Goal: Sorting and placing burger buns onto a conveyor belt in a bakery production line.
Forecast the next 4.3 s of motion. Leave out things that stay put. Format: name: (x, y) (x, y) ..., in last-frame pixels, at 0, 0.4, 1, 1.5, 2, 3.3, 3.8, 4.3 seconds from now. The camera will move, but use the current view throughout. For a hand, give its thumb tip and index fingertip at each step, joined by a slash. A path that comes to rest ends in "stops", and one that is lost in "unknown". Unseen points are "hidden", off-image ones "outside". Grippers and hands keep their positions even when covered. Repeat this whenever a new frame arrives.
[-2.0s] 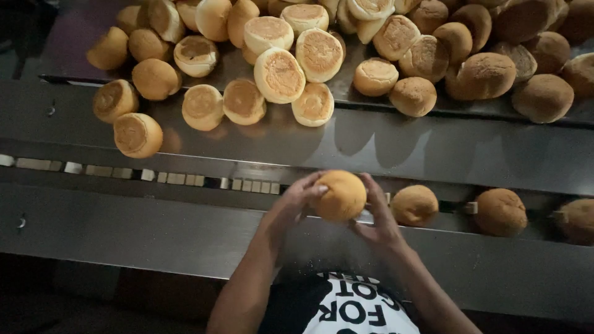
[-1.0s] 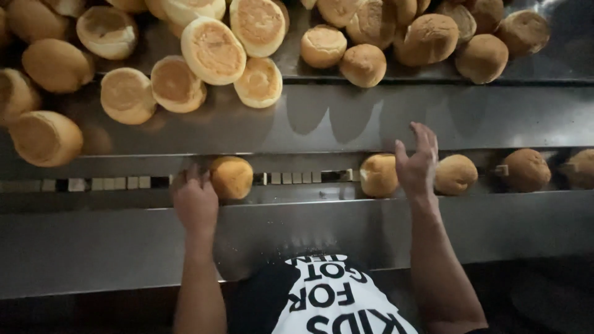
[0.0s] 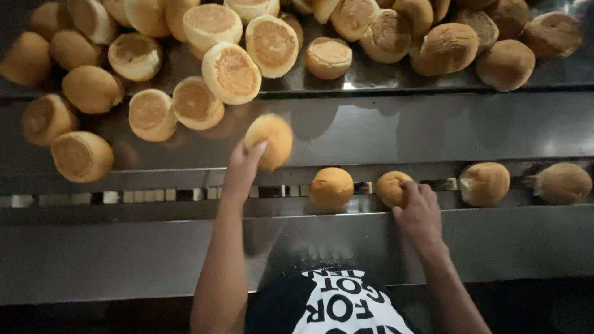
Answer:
golden burger bun: (394, 188) (468, 163) (468, 163) (468, 163) (468, 163) hidden hidden hidden
golden burger bun: (269, 140) (284, 192) (363, 211) (363, 211) (363, 211) (363, 211) (363, 211) hidden
browned burger bun: (447, 48) (447, 48) (398, 87) (268, 201) (428, 215) stops
pale-sided burger bun: (231, 72) (231, 72) (231, 72) (238, 111) (250, 187) (292, 215) stops
pale-sided burger bun: (272, 45) (272, 45) (272, 45) (272, 84) (357, 143) (345, 194) (391, 195) (391, 195)
pale-sided burger bun: (212, 26) (212, 26) (212, 26) (211, 63) (293, 148) (296, 172) (266, 184) (182, 202)
pale-sided burger bun: (252, 6) (252, 6) (252, 6) (247, 34) (337, 103) (337, 103) (350, 135) (305, 179)
left hand: (267, 141)/(255, 136) (267, 188)/(260, 182) (258, 127)/(235, 88) (246, 132)/(234, 108) (251, 199)/(243, 185) (308, 192)/(296, 156) (272, 193)/(248, 163) (208, 204)/(174, 186)
right hand: (396, 213)/(402, 187) (427, 142)/(445, 113) (393, 113)/(410, 92) (284, 222)/(273, 187) (372, 138)/(370, 118) (365, 197)/(370, 178) (355, 151)/(384, 125) (330, 187)/(338, 156)

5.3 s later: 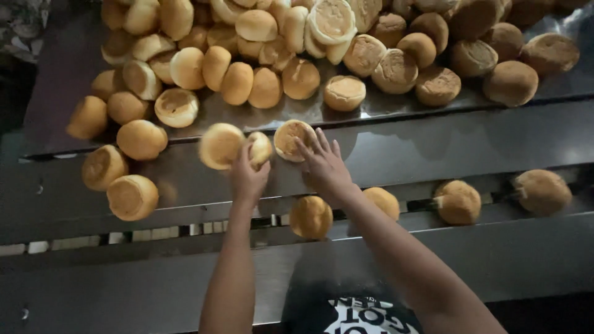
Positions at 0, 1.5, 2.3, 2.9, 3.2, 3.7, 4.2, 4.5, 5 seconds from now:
pale-sided burger bun: (294, 140) (356, 205) (536, 170) (536, 170) (536, 170) (536, 170) (536, 170) hidden hidden
golden burger bun: (222, 146) (260, 150) (202, 215) (242, 195) (369, 199) stops
golden burger bun: (258, 148) (514, 180) stops
golden burger bun: (344, 93) (344, 93) (314, 165) (305, 194) (427, 188) stops
golden burger bun: (394, 71) (394, 71) (394, 71) (394, 71) (478, 102) (407, 171) (363, 250) (325, 203) (325, 203)
golden burger bun: (364, 55) (364, 55) (364, 55) (364, 55) (364, 55) (420, 126) (227, 219) (219, 217) (431, 200)
left hand: (269, 162)/(253, 143) (238, 167)/(225, 152) (179, 225)/(173, 217) (232, 212)/(213, 198) (250, 203)/(234, 187) (351, 202)/(344, 184) (221, 231)/(208, 229) (213, 228)/(166, 230) (263, 209)/(247, 192)
right hand: (307, 175)/(295, 142) (343, 225)/(331, 212) (326, 174)/(320, 169) (305, 201)/(303, 191) (453, 127)/(472, 94) (417, 185)/(424, 188) (351, 260)/(345, 257) (327, 220)/(330, 206) (314, 206)/(310, 188)

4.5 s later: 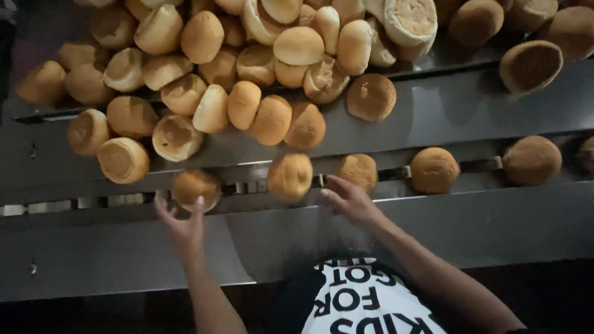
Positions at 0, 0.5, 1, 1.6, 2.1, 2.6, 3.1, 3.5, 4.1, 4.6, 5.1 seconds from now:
golden burger bun: (196, 189) (414, 180) (414, 180) (414, 180) (414, 180) (414, 180) (414, 180) (414, 180) (414, 180) (414, 180) hidden
golden burger bun: (272, 120) (272, 120) (276, 117) (199, 191) (209, 189) (239, 188) stops
golden burger bun: (305, 126) (305, 126) (319, 126) (303, 177) (259, 194) (459, 153) stops
golden burger bun: (243, 104) (243, 104) (243, 104) (243, 104) (243, 104) (266, 127) (177, 183) (165, 197) (511, 176) stops
golden burger bun: (370, 97) (370, 97) (370, 97) (370, 97) (370, 97) (367, 99) (365, 160) (283, 195) (294, 172) stops
creased burger bun: (325, 81) (325, 81) (325, 81) (325, 81) (325, 81) (325, 81) (325, 81) (325, 81) (325, 81) (319, 93) (319, 125)
golden burger bun: (298, 45) (298, 45) (298, 45) (298, 45) (298, 45) (298, 45) (298, 45) (298, 45) (298, 45) (298, 45) (312, 72)
golden burger bun: (291, 73) (291, 73) (291, 73) (291, 73) (291, 73) (291, 73) (291, 73) (291, 73) (291, 73) (291, 73) (293, 96)
left hand: (202, 198)/(155, 199) (253, 179)/(235, 162) (271, 137)/(263, 126) (191, 222)/(185, 212) (224, 208)/(217, 197) (289, 147)/(265, 114) (209, 192)/(175, 177) (192, 200)/(162, 192) (282, 158)/(271, 138) (303, 176)/(299, 152) (291, 142)/(289, 105)
right hand: (318, 192)/(324, 177) (305, 177)/(301, 158) (324, 137)/(329, 117) (320, 185)/(318, 162) (290, 217)/(273, 191) (366, 121)/(377, 87) (379, 174)/(383, 147) (310, 208)/(304, 171) (329, 129)/(327, 89) (338, 113)/(339, 84) (326, 130)/(318, 111)

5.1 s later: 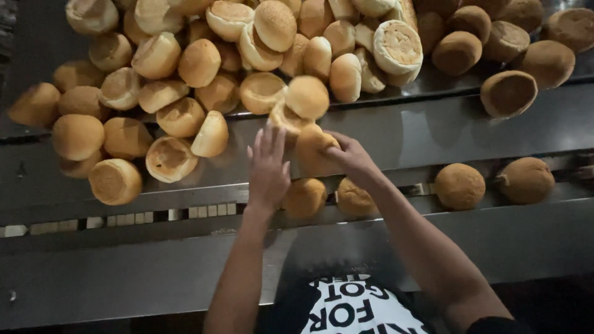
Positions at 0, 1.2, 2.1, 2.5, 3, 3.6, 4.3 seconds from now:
creased burger bun: (316, 148) (472, 210) (472, 210) (472, 210) (472, 210) (472, 210) hidden
golden burger bun: (306, 96) (353, 133) (353, 133) (353, 133) (352, 143) (290, 206) (463, 204)
golden burger bun: (289, 119) (232, 198) (219, 211) (247, 209) (287, 205) stops
golden burger bun: (263, 93) (279, 171) (310, 202) (330, 202) stops
pale-sided burger bun: (211, 135) (211, 135) (211, 135) (211, 135) (215, 134) (172, 224) (231, 209)
left hand: (286, 163)/(284, 128) (205, 200)/(220, 169) (198, 211)/(190, 220) (250, 219)/(236, 208) (228, 147)/(199, 131) (159, 220)/(144, 219) (230, 216)/(220, 219)
right hand: (321, 152)/(313, 134) (329, 212)/(340, 184) (313, 217)/(319, 180) (338, 182)/(338, 161) (348, 163)/(355, 136) (308, 221)/(297, 185) (330, 186)/(325, 166)

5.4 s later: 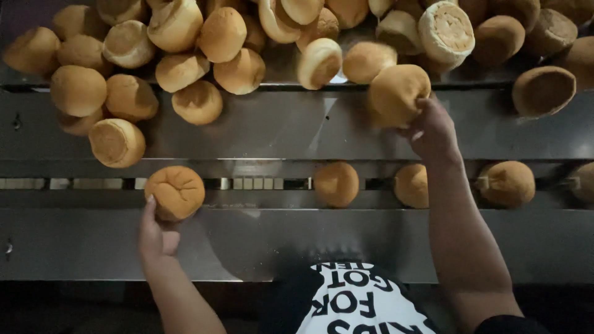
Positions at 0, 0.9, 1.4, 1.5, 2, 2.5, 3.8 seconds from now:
wrinkled burger bun: (175, 193) (297, 190) stops
golden burger bun: (399, 95) (354, 214) (408, 176) (405, 173) (462, 176) (361, 182) outside
golden burger bun: (369, 62) (306, 213) (228, 212) (216, 209) (235, 205) outside outside
golden burger bun: (197, 102) (197, 102) (197, 102) (197, 102) (197, 102) (197, 102) (271, 170)
left hand: (151, 195)/(163, 189) (275, 195)/(289, 166) (198, 188)/(189, 176) (187, 186)/(177, 175) (236, 184)/(226, 166) (249, 187)/(248, 180) (245, 175)/(238, 155)
right hand: (416, 99)/(417, 86) (374, 211)/(359, 194) (422, 177)/(409, 185) (413, 181)/(405, 182) (476, 189)/(476, 176) (380, 186)/(377, 171) (337, 187)/(346, 155)

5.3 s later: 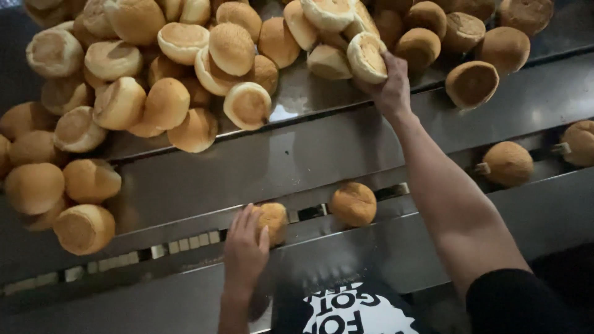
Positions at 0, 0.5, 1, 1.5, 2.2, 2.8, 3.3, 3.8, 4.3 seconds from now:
golden burger bun: (269, 224) (478, 191) (478, 191) (478, 191) (478, 191) (478, 191) (478, 191) (478, 191) hidden
pale-sided burger bun: (368, 58) (347, 138) (356, 200) (448, 199) (362, 213) (408, 186) (480, 168) stops
golden burger bun: hidden (325, 179) (346, 251) (410, 221) (326, 232) (345, 209) (385, 199) stops
pale-sided burger bun: hidden (352, 96) (350, 131) (367, 114) (367, 114) (367, 114) (366, 116) (340, 165) (328, 203)
pale-sided burger bun: (329, 11) (358, 78) (398, 136) (407, 111) (407, 111) (407, 111) (401, 109) (408, 175) (373, 191)
browned burger bun: (329, 61) (316, 110) (330, 128) stops
left hand: (264, 230)/(260, 211) (294, 162)/(301, 160) (342, 136)/(336, 124) (419, 248)/(388, 206) (318, 247)/(318, 217) (336, 229)/(332, 202) (368, 167)/(368, 132) (348, 175)/(348, 156) (351, 208)/(344, 192)
right hand: (356, 77)/(378, 50) (340, 163)/(335, 163) (353, 226)/(349, 214) (434, 222)/(427, 210) (357, 222)/(366, 192) (415, 191)/(429, 177) (398, 139)/(406, 98) (424, 163)/(415, 159) (393, 182)/(388, 175)

